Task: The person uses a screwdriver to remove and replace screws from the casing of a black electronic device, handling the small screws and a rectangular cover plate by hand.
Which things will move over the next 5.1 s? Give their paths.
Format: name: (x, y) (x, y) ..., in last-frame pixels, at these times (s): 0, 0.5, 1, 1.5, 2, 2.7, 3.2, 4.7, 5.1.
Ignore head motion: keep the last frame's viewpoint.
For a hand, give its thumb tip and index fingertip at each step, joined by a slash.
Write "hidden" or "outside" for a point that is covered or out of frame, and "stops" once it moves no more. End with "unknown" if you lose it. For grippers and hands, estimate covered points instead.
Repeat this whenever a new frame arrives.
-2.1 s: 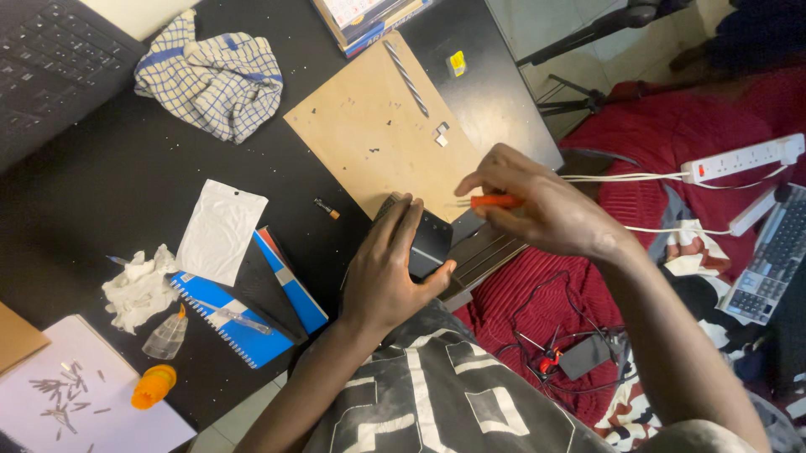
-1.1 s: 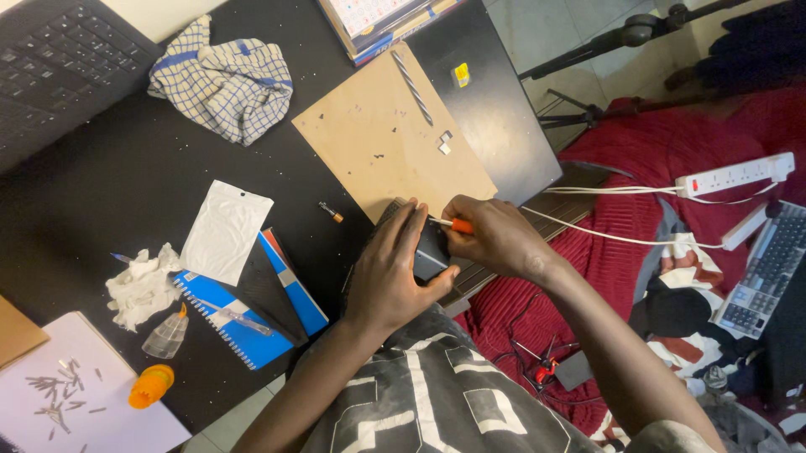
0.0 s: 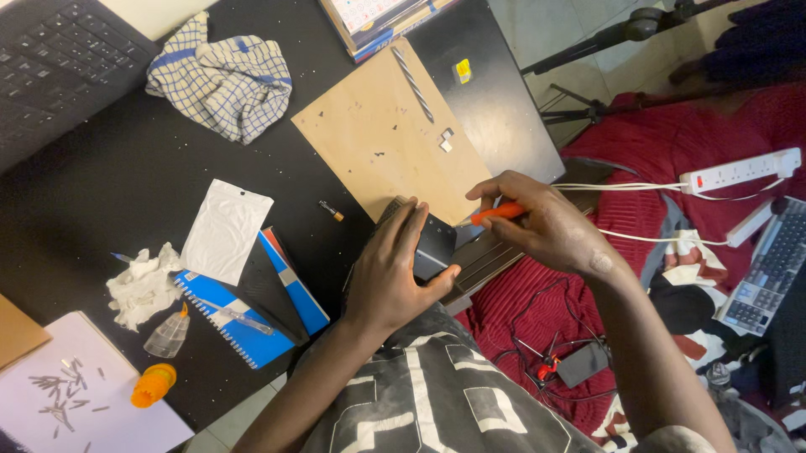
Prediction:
orange screwdriver: (495, 214) (490, 215) (480, 209) (483, 220) (479, 231) (496, 225) (487, 224) (539, 225) (555, 225)
black electronic device with gray cover plate: (411, 267) (411, 268) (411, 269) (408, 276) (400, 297) (400, 297) (400, 296) (403, 285) (403, 285)
left hand: (453, 269)/(420, 204) (453, 272)/(422, 205) (453, 270)/(420, 205) (458, 271)/(442, 221) (441, 255)/(446, 235) (440, 253)/(446, 236) (441, 250)/(446, 234) (461, 238)/(444, 224) (456, 215)/(441, 216)
right hand: (491, 225)/(474, 194) (480, 226)/(469, 196) (470, 218)/(466, 183) (482, 222)/(475, 190) (478, 212)/(488, 192) (481, 229)/(475, 190) (481, 238)/(468, 198) (535, 238)/(531, 197) (549, 233)/(550, 208)

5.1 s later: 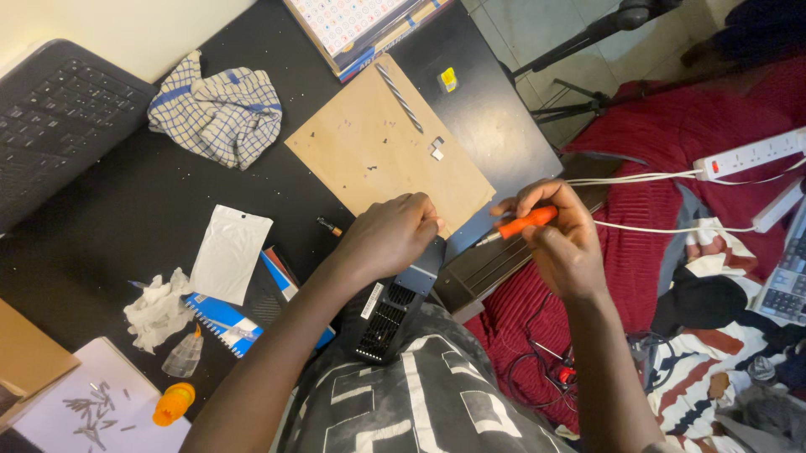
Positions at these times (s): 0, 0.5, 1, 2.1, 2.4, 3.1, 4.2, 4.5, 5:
orange screwdriver: (523, 223) (510, 235) (478, 220) (410, 164) stops
left hand: (437, 220)/(424, 222) (352, 158)/(344, 160) (363, 155)/(358, 156) (356, 175)/(355, 164) (358, 177)/(357, 168) (301, 164)/(297, 153) (335, 185)/(328, 160) (334, 185)/(328, 160) (371, 176)/(367, 159)
right hand: (529, 230)/(526, 205) (515, 242)/(512, 223) (482, 226)/(489, 201) (415, 179)/(433, 158) (430, 173)/(435, 163) (445, 172)/(442, 169) stops

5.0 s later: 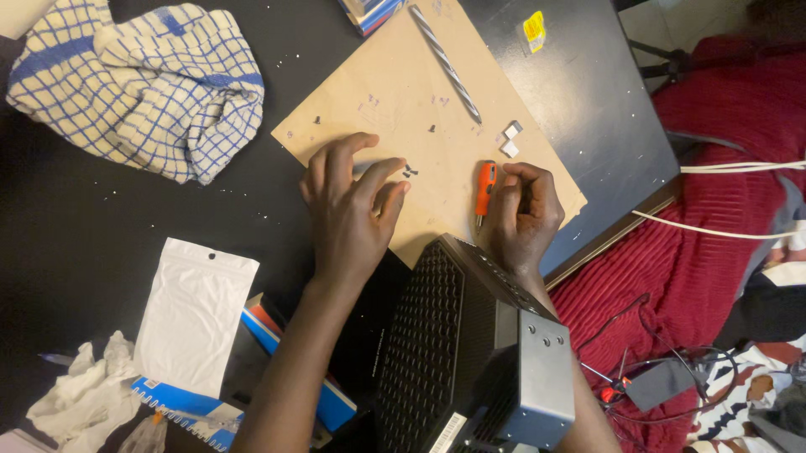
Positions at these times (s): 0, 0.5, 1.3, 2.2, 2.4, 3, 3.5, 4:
left hand: (407, 188)/(401, 163) (405, 184)/(402, 164) (398, 187)/(398, 168) (404, 186)/(401, 159) (403, 184)/(398, 158) (400, 187)/(394, 157) (358, 170)/(345, 151) (330, 135)/(324, 111)

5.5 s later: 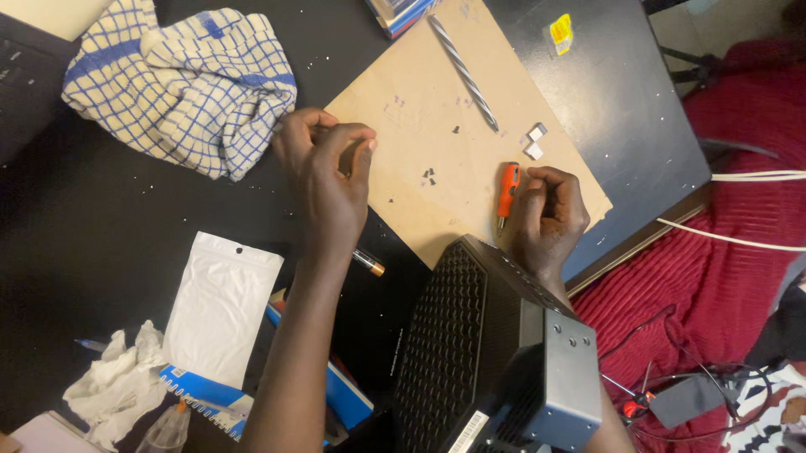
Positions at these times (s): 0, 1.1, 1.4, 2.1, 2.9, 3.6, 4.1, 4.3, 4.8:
black electronic device with gray cover plate: (491, 350) (491, 350) (491, 350) (491, 350) (491, 350) (491, 350) (491, 350) (508, 356) (502, 365)
small black screw: (374, 140) (422, 118) stops
small black screw: (432, 181) (433, 179) (438, 172) (427, 170) (410, 181) (477, 268) (622, 305) (630, 306) (607, 318)
left hand: (372, 144)/(367, 137) (436, 188)/(437, 167) (429, 178)/(432, 167) (408, 169)/(415, 166) (392, 178)/(399, 175) (449, 274)/(450, 268) (575, 306)/(569, 303) (581, 303)/(572, 303) (560, 323)/(561, 317)
right hand: (540, 180)/(534, 176) (538, 178)/(531, 175) (536, 178)/(528, 172) (536, 176)/(528, 170) (535, 173)/(527, 168) (555, 166)/(550, 154) (640, 404)/(641, 348) (566, 405)/(594, 356) (560, 419)/(587, 366)

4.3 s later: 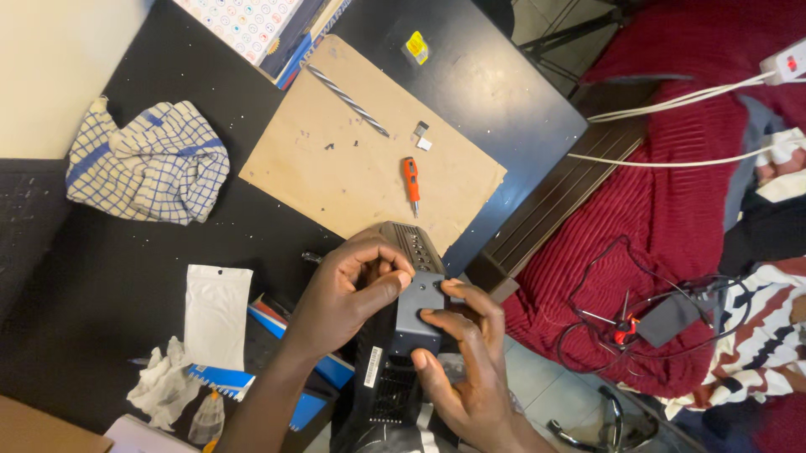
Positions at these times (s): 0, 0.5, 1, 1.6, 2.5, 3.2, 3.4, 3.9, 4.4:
orange screwdriver: (411, 182) (411, 182) (411, 182) (411, 182) (451, 185) (431, 257) (413, 263) (401, 273) (421, 270)
left hand: (410, 278)/(406, 279) (409, 295)/(409, 290) (406, 294)/(410, 287) (399, 294)/(409, 287) (397, 291)/(399, 284) (395, 286)/(397, 278) stops
right hand: (414, 352)/(430, 314) (417, 362)/(431, 322) (416, 362)/(429, 326) (414, 359)/(426, 321) (449, 192)/(464, 151) (431, 271)/(437, 232) (411, 275)/(417, 243) (402, 298)/(394, 260) (403, 283)/(416, 266)

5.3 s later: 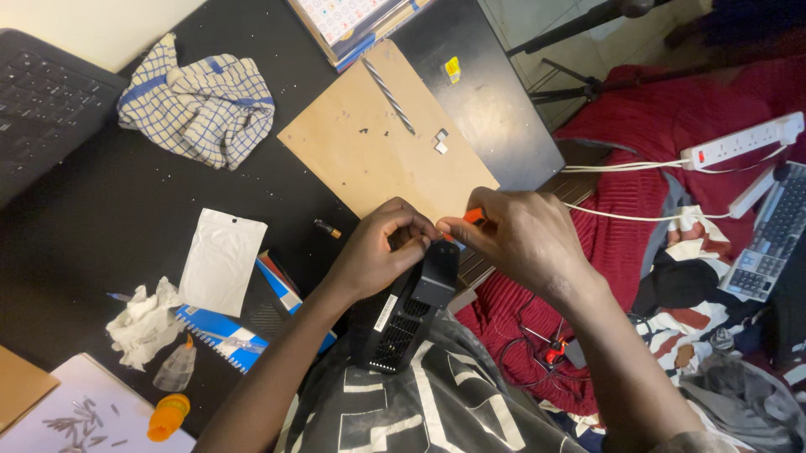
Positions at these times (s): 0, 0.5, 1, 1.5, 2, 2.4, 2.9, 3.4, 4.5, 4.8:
left hand: (423, 246)/(428, 242) (427, 246)/(433, 240) (428, 244)/(434, 238) (429, 244)/(433, 238) (427, 244)/(431, 237) (423, 245)/(429, 239) (427, 247)/(432, 240) (421, 312)/(396, 257) (430, 316)/(393, 258) (432, 315)/(393, 259)
right hand: (447, 232)/(474, 216) (464, 240)/(473, 214) (448, 226)/(466, 208) (456, 221)/(475, 209) (444, 219)/(473, 201) (471, 238)/(466, 211) (454, 238)/(462, 220) (454, 234)/(459, 215) (457, 244)/(453, 215) (451, 221)/(478, 217)

